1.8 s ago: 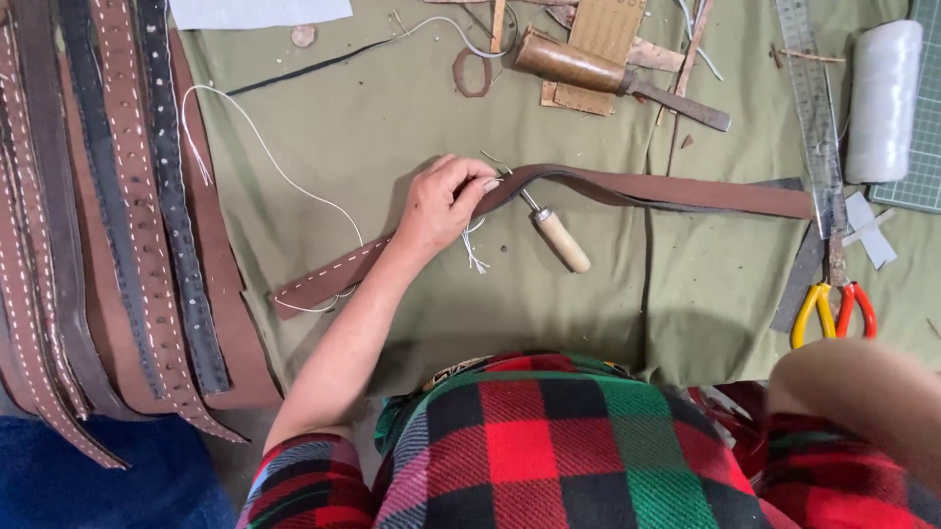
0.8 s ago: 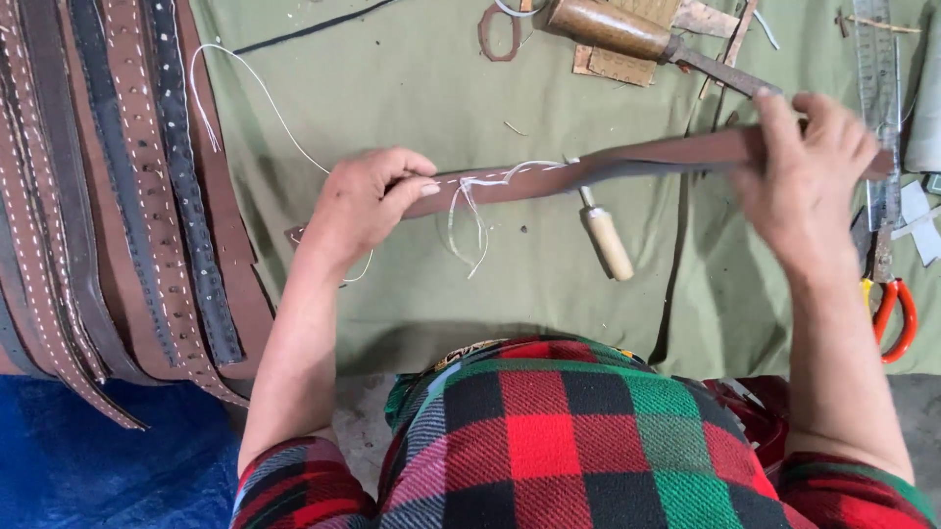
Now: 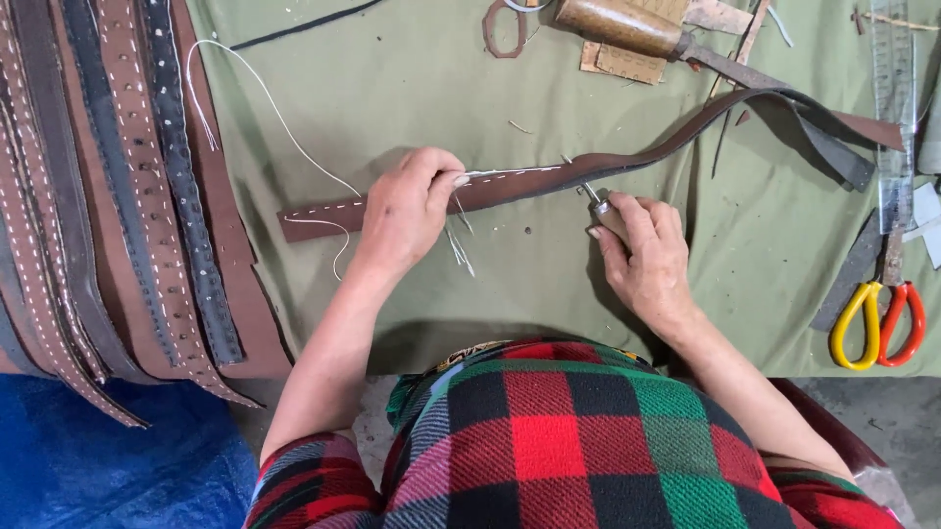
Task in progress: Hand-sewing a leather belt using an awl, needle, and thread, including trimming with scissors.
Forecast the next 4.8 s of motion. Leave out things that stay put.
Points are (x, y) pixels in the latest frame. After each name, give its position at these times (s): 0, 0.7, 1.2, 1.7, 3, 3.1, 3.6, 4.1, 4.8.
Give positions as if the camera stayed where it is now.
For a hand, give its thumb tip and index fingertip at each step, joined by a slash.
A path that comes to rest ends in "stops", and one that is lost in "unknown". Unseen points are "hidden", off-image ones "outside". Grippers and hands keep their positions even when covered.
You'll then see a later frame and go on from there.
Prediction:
scissors with yellow and red handles: (890, 278) (890, 278) (890, 278) (890, 278) (899, 321) (910, 337) (589, 285) (550, 268) (532, 252)
short tangled piece of white thread: (459, 220) (466, 167) (493, 170) (490, 169) (477, 170) (475, 171) stops
left hand: (459, 180)/(461, 174) (454, 161)/(458, 145) (489, 160)/(492, 160) (478, 164)/(480, 165) (466, 167)/(473, 174) (466, 166)/(473, 174) (470, 166)/(474, 163) (473, 168)/(476, 168) (473, 171)/(475, 173)
right hand: (595, 228)/(611, 196) (597, 224)/(615, 193) (607, 227)/(624, 197) outside (862, 328)/(884, 316) (874, 325)/(890, 340) (619, 292)/(565, 289) (563, 256)/(534, 296) (540, 235)/(521, 288)

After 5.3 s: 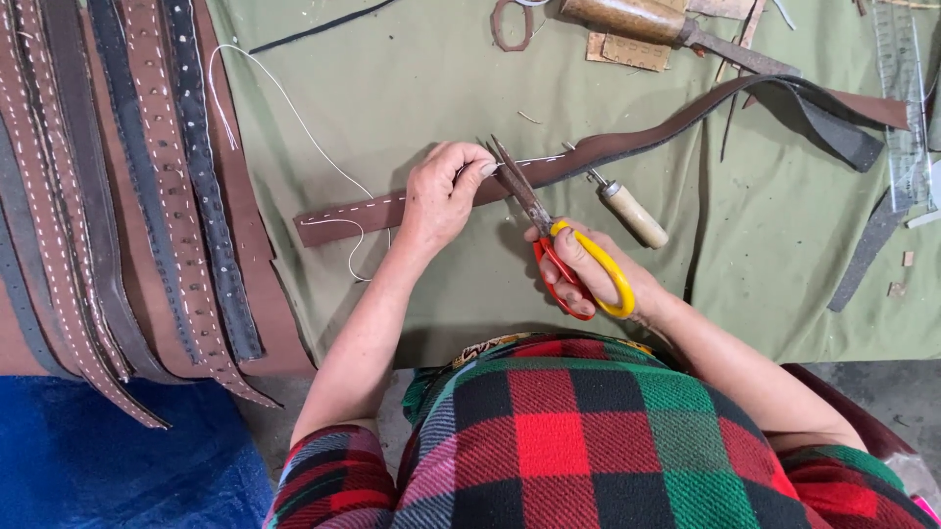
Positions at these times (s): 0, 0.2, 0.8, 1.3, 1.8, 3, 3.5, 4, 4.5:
scissors with yellow and red handles: (550, 229) (550, 231) (549, 230) (716, 247) (930, 305) stops
short tangled piece of white thread: (491, 168) (490, 168) (491, 168) (407, 256) (227, 346) (386, 278) (418, 365) hidden hidden
left hand: (487, 162)/(488, 164) (487, 162)/(488, 164) (489, 161)/(489, 167) (401, 250)/(407, 252) (221, 338)/(207, 334) (377, 276)/(385, 238) (396, 412)/(409, 412) (366, 377)/(352, 383) (401, 400)/(398, 395)
right hand: (556, 217)/(538, 273) (555, 218)/(536, 272) (549, 217)/(539, 270) (690, 264)/(717, 215) (936, 286)/(930, 311) (652, 208)/(657, 188) (643, 205)/(649, 183) stops

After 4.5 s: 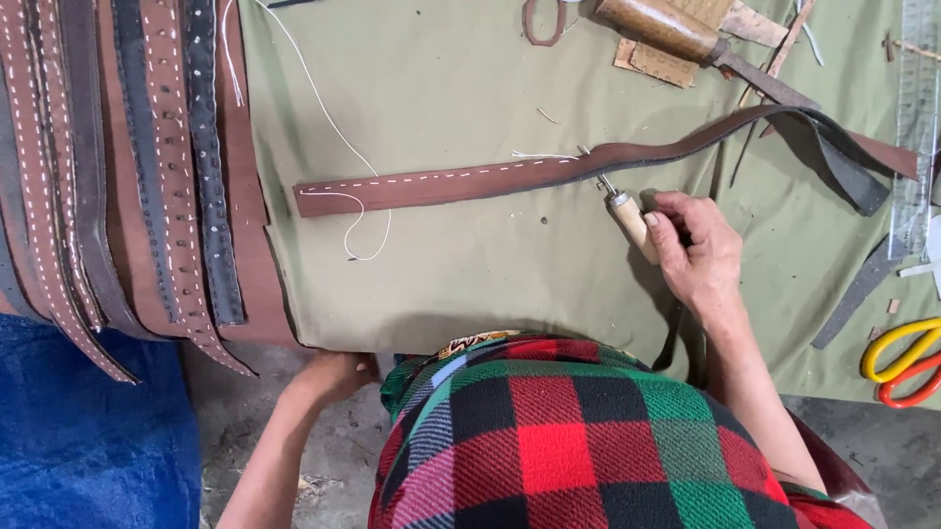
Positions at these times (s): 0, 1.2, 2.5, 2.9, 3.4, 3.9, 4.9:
brown leather strap with partial white stitching: (593, 162) (593, 162) (606, 209) (605, 222) (583, 232) (582, 220) (607, 233)
awl with pale wooden handle: (631, 222) (640, 214) (622, 259) (622, 259) (622, 259) (622, 259) (628, 283)
left hand: (379, 382)/(377, 376) (541, 190)/(563, 184) (594, 222)/(606, 193) (598, 236)/(599, 216) (572, 242)/(571, 231) (577, 234)/(587, 217) (599, 240)/(609, 214)
right hand: (653, 212)/(657, 195) (636, 228)/(638, 231) (649, 192)/(639, 184) (684, 193)/(672, 184) (906, 163)/(868, 166) outside/(928, 140) (627, 259)/(593, 240)

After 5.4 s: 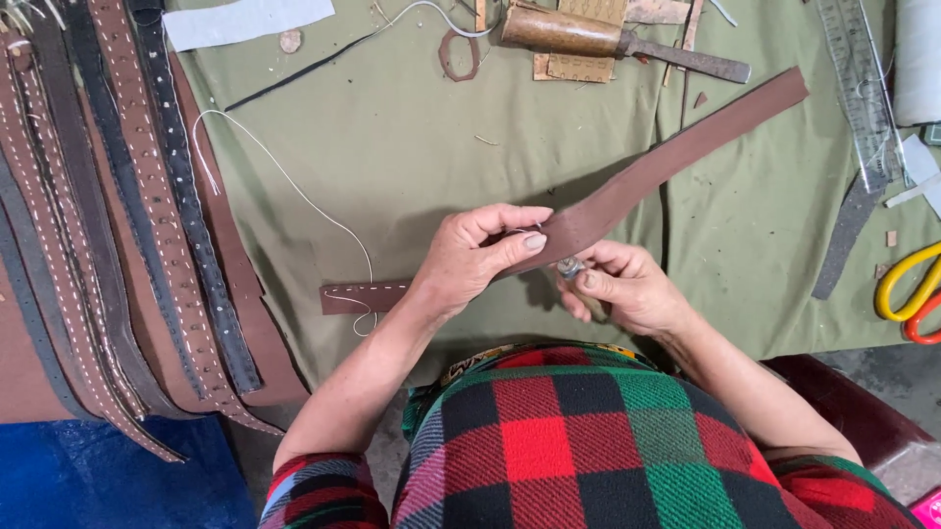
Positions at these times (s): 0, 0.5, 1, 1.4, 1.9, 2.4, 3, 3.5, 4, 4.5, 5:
brown leather strap with partial white stitching: (559, 235) (564, 231) (550, 19) outside outside outside (512, 8) (495, 16) (489, 32) (488, 34) (494, 26)
awl with pale wooden handle: (582, 285) (588, 286) (549, 114) outside (535, 13) (526, 28) hidden hidden hidden hidden hidden
left hand: (539, 239)/(543, 210) (543, 236)/(546, 209) (530, 30)/outside outside outside (501, 1)/outside outside outside outside outside (467, 2)/(473, 4)
right hand: (580, 280)/(563, 265) (587, 273)/(569, 259) (538, 86)/(516, 83) (523, 23)/(538, 22) (519, 42)/(533, 14) (521, 32)/(514, 63) (523, 34)/(506, 65) (512, 47)/(501, 82) (502, 58)/(506, 106) (495, 59)/(505, 112) (494, 52)/(501, 101)

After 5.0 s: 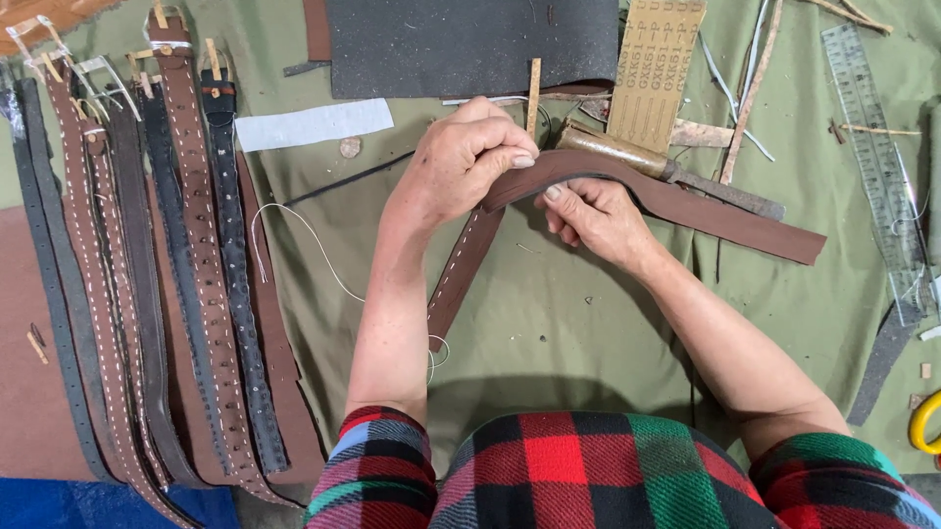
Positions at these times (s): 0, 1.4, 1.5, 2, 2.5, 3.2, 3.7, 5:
left hand: (529, 153)/(534, 156) (531, 147)/(526, 140) (535, 146)/(529, 137) (540, 140)/(550, 130) (547, 148)/(559, 136) (546, 141)/(557, 131) (543, 148)/(554, 140) (540, 143)/(550, 137)
right hand: (546, 185)/(547, 222) (563, 177)/(548, 203) (562, 176)/(548, 204) (570, 168)/(556, 201) (569, 169)/(555, 203) (573, 170)/(555, 203) (569, 174)/(551, 205) (563, 187)/(557, 194)

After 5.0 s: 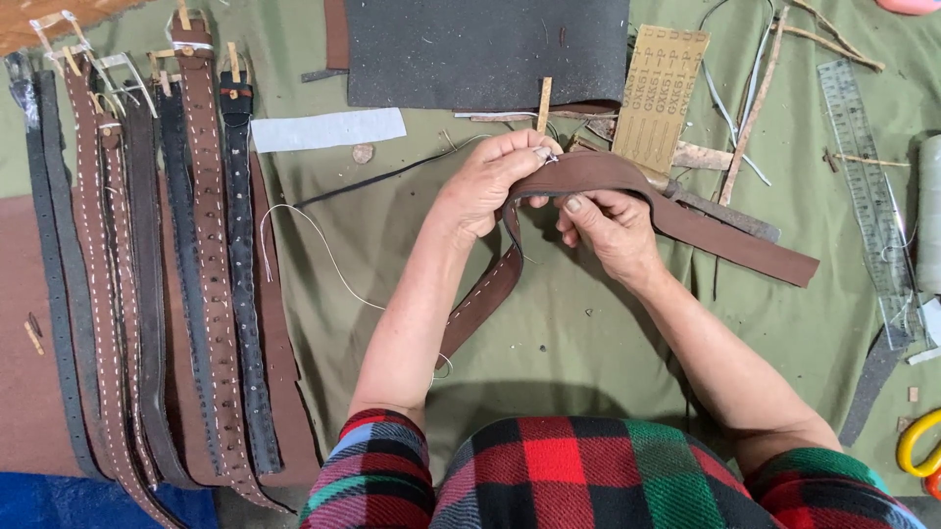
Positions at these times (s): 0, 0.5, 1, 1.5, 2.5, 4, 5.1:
brown leather strap with partial white stitching: (562, 173) (558, 165) (556, 165) (554, 171) (554, 182) (556, 184) (552, 193)
awl with pale wooden handle: (572, 217) (573, 219) (576, 199) (575, 202) hidden (574, 212) hidden
right hand: (567, 200)/(561, 206) (567, 197)/(547, 221) (561, 210)/(570, 189) (556, 215)/(565, 190) (557, 215)/(571, 190) (561, 220)/(566, 188) (565, 207)/(577, 184)

